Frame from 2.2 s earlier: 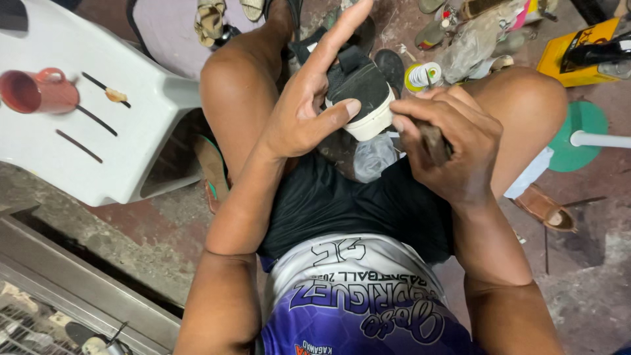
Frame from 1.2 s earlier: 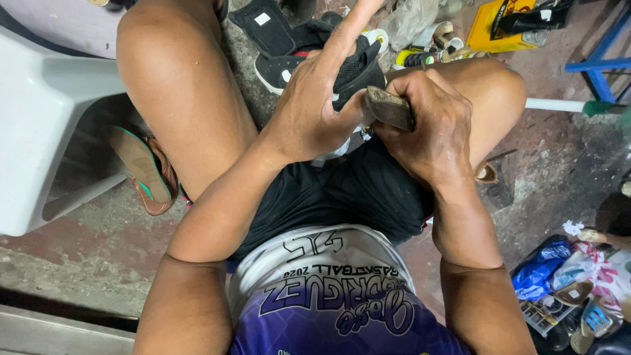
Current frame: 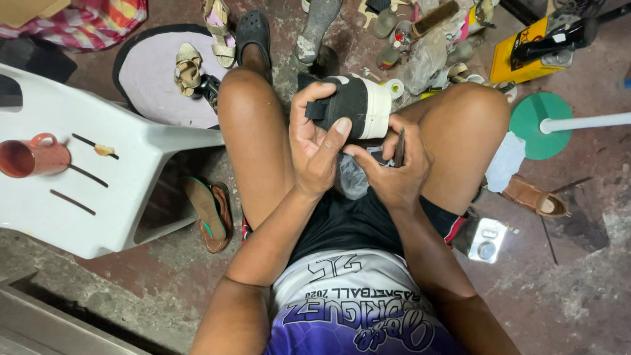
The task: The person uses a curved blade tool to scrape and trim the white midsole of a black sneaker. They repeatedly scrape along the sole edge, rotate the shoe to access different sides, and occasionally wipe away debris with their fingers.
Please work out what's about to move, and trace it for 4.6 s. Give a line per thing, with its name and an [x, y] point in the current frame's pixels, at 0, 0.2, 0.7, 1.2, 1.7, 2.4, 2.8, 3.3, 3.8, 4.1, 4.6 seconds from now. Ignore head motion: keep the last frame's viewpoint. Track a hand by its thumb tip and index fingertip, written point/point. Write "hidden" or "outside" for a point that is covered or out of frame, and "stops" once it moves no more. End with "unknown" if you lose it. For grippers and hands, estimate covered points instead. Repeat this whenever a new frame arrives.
black sneaker with white midsole: [350, 106] [353, 107] [355, 112] [351, 117] [356, 68] [377, 59] [383, 77] [376, 93] [376, 97] [381, 97] [385, 103]
curved metal blade tool: [399, 148] [402, 144] [404, 157] [406, 138] outside [469, 144] hidden hidden hidden hidden hidden
left hand: [346, 123]/[330, 88] [347, 127]/[331, 103] [341, 143]/[332, 131] [338, 138]/[333, 115] [350, 70]/[339, 35] [366, 70]/[351, 41] [368, 72]/[372, 46] [367, 69]/[384, 48] [372, 76]/[384, 56] [386, 81]/[393, 58] [390, 89]/[397, 63]
right hand: [347, 145]/[385, 117] [348, 141]/[387, 118] [350, 149]/[389, 123] [361, 154]/[388, 113] outside [482, 137]/[475, 132] [492, 133]/[490, 132] [423, 140]/[431, 125] [396, 132]/[399, 121] [399, 129]/[409, 126] [401, 133]/[413, 125]

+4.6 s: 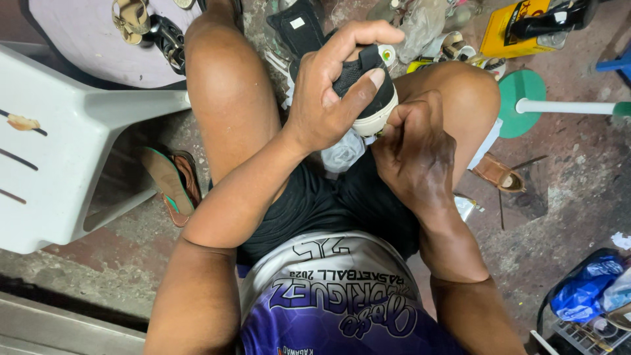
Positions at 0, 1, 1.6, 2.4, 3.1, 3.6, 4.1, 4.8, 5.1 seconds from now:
black sneaker with white midsole: [368, 94] [368, 108] [361, 101] [365, 108] [367, 112] [370, 112] [371, 105] [348, 74] [362, 74]
curved metal blade tool: hidden hidden hidden hidden hidden hidden hidden [442, 144] [440, 129]
left hand: [376, 78]/[385, 43] [385, 89]/[401, 59] [375, 76]/[391, 54] [378, 85]/[402, 62] [382, 93]/[405, 72] [386, 96]/[409, 73] [379, 94]/[405, 63] [333, 71]/[344, 31] [353, 69]/[359, 34]
right hand: [384, 125]/[397, 118] [381, 133]/[397, 126] [375, 141]/[392, 122] [376, 133]/[387, 135] [385, 124]/[400, 123] [408, 123]/[410, 123] [409, 123]/[415, 124] [447, 147]/[443, 146] [425, 130]/[455, 116]

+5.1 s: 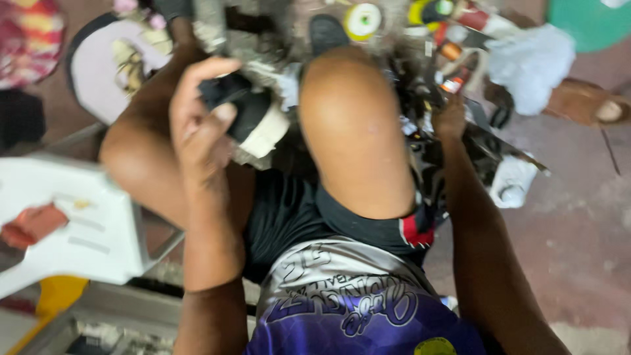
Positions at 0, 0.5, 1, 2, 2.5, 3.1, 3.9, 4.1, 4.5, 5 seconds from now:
black sneaker with white midsole: [246, 113] [247, 125] [234, 146] [237, 156] [231, 160] [228, 152] [238, 142] [243, 138] [250, 134] [259, 129]
curved metal blade tool: [441, 87] [461, 74] [499, 51] [292, 149] [322, 184] [316, 171] [323, 178] [321, 178] [314, 183] [320, 188]
left hand: [228, 117]/[229, 74] [231, 120]/[245, 76] [224, 134]/[236, 99] [234, 132]/[247, 140] [201, 127]/[248, 114] [208, 132]/[224, 92] [257, 169]/[228, 80] [268, 168]/[235, 74] [274, 160]/[229, 66] [280, 158]/[231, 57]
right hand: [424, 93]/[456, 66] [420, 101]/[432, 86] [479, 101]/[494, 88] [320, 167]/[337, 134] [307, 191]/[322, 155] [296, 169]/[306, 145] [298, 175]/[310, 147] [295, 174]/[305, 149] [290, 172]/[292, 146] [305, 177]/[303, 157]

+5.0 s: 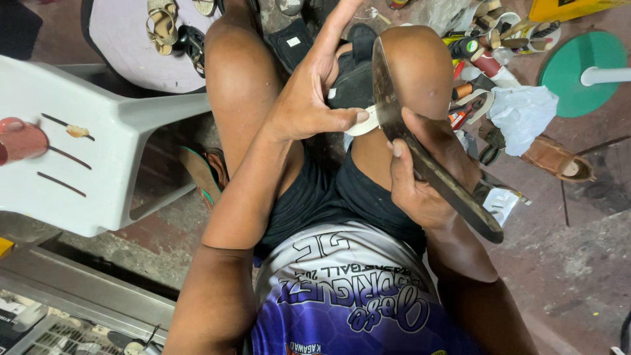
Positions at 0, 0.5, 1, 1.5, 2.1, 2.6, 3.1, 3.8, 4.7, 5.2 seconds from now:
black sneaker with white midsole: [353, 84] [355, 75] [355, 76] [353, 77] [356, 74] [346, 84] [337, 72] [342, 91] [346, 78] [343, 83]
curved metal blade tool: [414, 150] [414, 160] [414, 155] [408, 158] [417, 170] [505, 173] [399, 126] [418, 88] [386, 121] [381, 98]
left hand: [362, 119]/[354, 2] [360, 110]/outside [364, 113]/[356, 1] [359, 111]/outside [360, 108]/outside [348, 114]/outside [347, 105]/outside [343, 125]/[334, 9] [350, 113]/[332, 7] [363, 117]/[340, 14]
right hand: [397, 138]/[409, 114] [402, 151]/[412, 127] [402, 145]/[410, 122] [398, 147]/[404, 121] [405, 163]/[411, 136] [482, 164]/[471, 127] [372, 109]/[372, 104] [415, 78]/[420, 71] [378, 107]/[377, 102] [380, 111]/[388, 102]

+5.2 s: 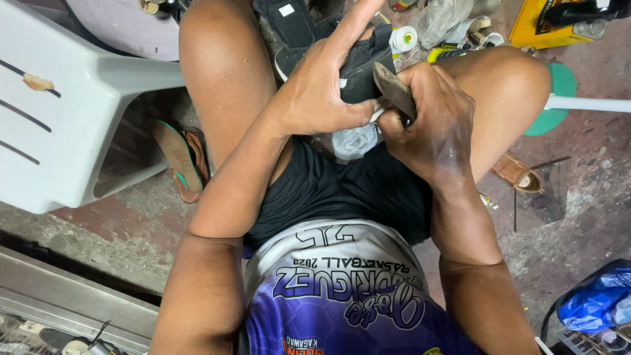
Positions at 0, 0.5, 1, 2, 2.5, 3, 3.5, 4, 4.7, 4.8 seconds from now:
curved metal blade tool: [394, 92] [527, 146] [466, 151] [449, 131] [449, 125] [453, 129] [444, 134] [435, 147] [438, 134] [437, 130]
left hand: [374, 107]/outside [351, 106]/outside [368, 102]/outside [377, 102]/outside [381, 100]/outside [382, 100]/outside [381, 96]/outside [381, 95]/outside [379, 102]/outside [381, 100]/outside
right hand: [390, 105]/[403, 95] [586, 147]/[532, 109] [502, 186]/[486, 114] [426, 100]/[437, 80] [426, 94]/[438, 81] [426, 92]/[440, 80] [416, 102]/[433, 86] [409, 115]/[424, 106] [415, 100]/[430, 87] [415, 99]/[430, 85]

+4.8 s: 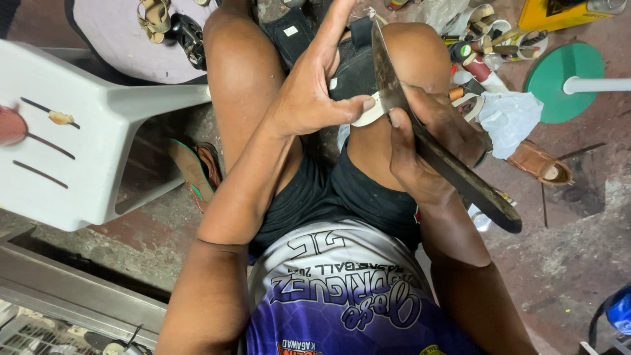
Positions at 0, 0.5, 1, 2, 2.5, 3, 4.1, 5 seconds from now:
black sneaker with white midsole: [353, 74] [355, 76] [357, 75] [333, 78] [337, 91] [336, 84] [334, 98] [339, 100]
curved metal blade tool: [419, 136] [416, 159] [427, 165] [386, 145] [452, 92] [410, 116] [393, 103] [386, 110]
left hand: [368, 107]/outside [367, 103]/outside [365, 105]/outside [349, 108]/outside [337, 122]/[307, 7] [335, 126]/outside [335, 132]/[321, 61] [334, 143]/[336, 79]
right hand: [394, 107]/[407, 92] [395, 130]/[405, 118] [404, 136]/[411, 127] [354, 109]/[362, 104] [414, 81]/[424, 84] [365, 136]/[368, 125] [356, 120]/[370, 135] [355, 129]/[358, 136]

